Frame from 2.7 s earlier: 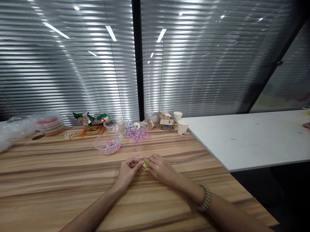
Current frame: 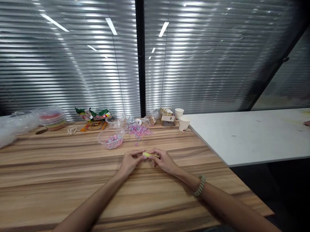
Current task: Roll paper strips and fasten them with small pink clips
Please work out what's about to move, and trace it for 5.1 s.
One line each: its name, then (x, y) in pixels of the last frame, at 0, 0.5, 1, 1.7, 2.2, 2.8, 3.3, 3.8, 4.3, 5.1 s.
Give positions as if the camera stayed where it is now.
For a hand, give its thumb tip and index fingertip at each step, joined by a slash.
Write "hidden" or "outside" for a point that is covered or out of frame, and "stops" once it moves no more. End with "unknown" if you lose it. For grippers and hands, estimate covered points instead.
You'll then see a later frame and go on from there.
rolled yellow paper strip: (149, 155) (149, 153) (152, 149) (149, 157) (152, 156) (152, 156) (153, 164) (154, 166) (154, 156) (152, 154)
small pink loop fastener: (145, 157) (148, 155) (151, 154) hidden hidden (150, 152) hidden hidden hidden hidden
small pink loop fastener: hidden hidden hidden hidden hidden hidden hidden hidden (142, 154) (148, 157)
left hand: (147, 156)/(146, 150) (149, 156)/(149, 156) (152, 162)/(153, 163) (146, 154)/(148, 156) (146, 154)/(146, 151) (149, 157)/(149, 156) (151, 163)/(151, 159) (150, 164)/(149, 163) (139, 153)/(141, 154) (149, 156)/(149, 158)
right hand: (151, 156)/(148, 157) (153, 154)/(151, 155) (156, 150)/(152, 149) (155, 160)/(148, 158) (153, 157)/(150, 156) (153, 153)/(149, 156) (152, 163)/(150, 169) (152, 166)/(150, 170) (153, 155)/(151, 159) (151, 159)/(149, 158)

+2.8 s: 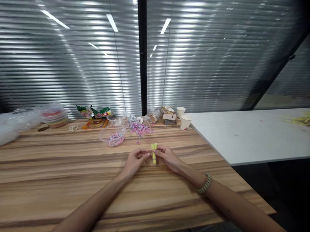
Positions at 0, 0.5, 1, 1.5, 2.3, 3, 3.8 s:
rolled yellow paper strip: (154, 153) (154, 162) (155, 164) (155, 153) (154, 151) (156, 154) (152, 152)
small pink loop fastener: hidden hidden hidden (143, 152) (150, 155) (152, 155) (146, 151)
left hand: (150, 155)/(150, 153) (153, 161)/(152, 156) (152, 162)/(151, 160) (141, 151)/(142, 152) (150, 154)/(150, 156) (151, 155)/(152, 159) (148, 155)/(147, 147)
right hand: (154, 151)/(151, 154) (154, 160)/(152, 167) (153, 164)/(151, 168) (155, 152)/(153, 157) (153, 157)/(150, 155) (154, 153)/(152, 153) (154, 155)/(152, 151)

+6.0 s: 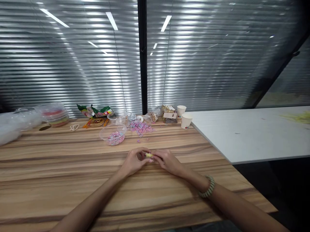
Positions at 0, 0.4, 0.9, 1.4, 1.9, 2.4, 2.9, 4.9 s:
rolled yellow paper strip: (150, 155) (151, 152) (156, 147) (150, 154) (150, 154) (150, 155) (149, 151) hidden
left hand: (152, 160)/(150, 153) (154, 157)/(154, 159) (154, 161)/(155, 164) (147, 149)/(147, 153) (147, 149)/(150, 153) (142, 146)/(142, 144) (146, 152)/(145, 149) unknown
right hand: (155, 158)/(149, 157) (156, 154)/(152, 153) (158, 148)/(156, 150) (157, 158)/(152, 156) (156, 158)/(151, 157) (154, 155)/(151, 157) (155, 152)/(153, 150) (151, 153)/(148, 151)

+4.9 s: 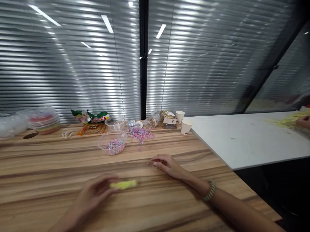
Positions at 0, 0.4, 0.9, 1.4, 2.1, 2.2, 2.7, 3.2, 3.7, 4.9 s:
right hand: (156, 164)/(151, 161) (158, 164)/(153, 164) (158, 167)/(152, 166) (158, 162)/(154, 162) (157, 159)/(153, 162) (157, 159)/(153, 163) (156, 162)/(152, 163) (157, 159)/(151, 161) (159, 157)/(152, 160) (158, 154)/(151, 157)

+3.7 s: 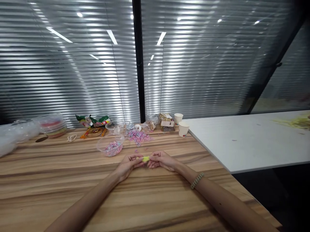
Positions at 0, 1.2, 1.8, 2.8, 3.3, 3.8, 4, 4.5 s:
rolled yellow paper strip: (146, 159) (145, 158) (145, 158) (142, 159) (142, 161) (142, 166) (142, 164) (141, 159)
left hand: (142, 161)/(143, 158) (141, 157)/(143, 156) (139, 158)/(141, 157) (139, 163)/(140, 156) (143, 166)/(144, 160) (141, 169)/(143, 164) (142, 169)/(144, 163) (136, 163)/(137, 157)
right hand: (152, 158)/(147, 161) (151, 155)/(147, 159) (152, 155)/(147, 157) (151, 162)/(146, 156) (148, 169)/(143, 160) (149, 165)/(146, 162) (149, 164)/(147, 161) (147, 163)/(144, 159)

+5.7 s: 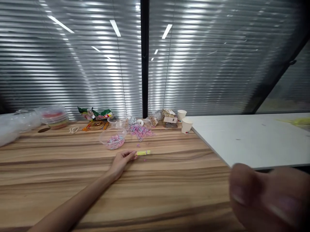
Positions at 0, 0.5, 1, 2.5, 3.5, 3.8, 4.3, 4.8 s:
rolled yellow paper strip: (143, 153) (143, 153) (143, 154) (151, 155) (152, 157) stops
small pink loop fastener: (147, 153) (147, 153) (147, 155) (156, 155) (157, 157) stops
left hand: (136, 153)/(137, 153) (136, 154)/(137, 153) (137, 154)/(138, 153) (145, 156)/(145, 155) (145, 158)/(146, 159) stops

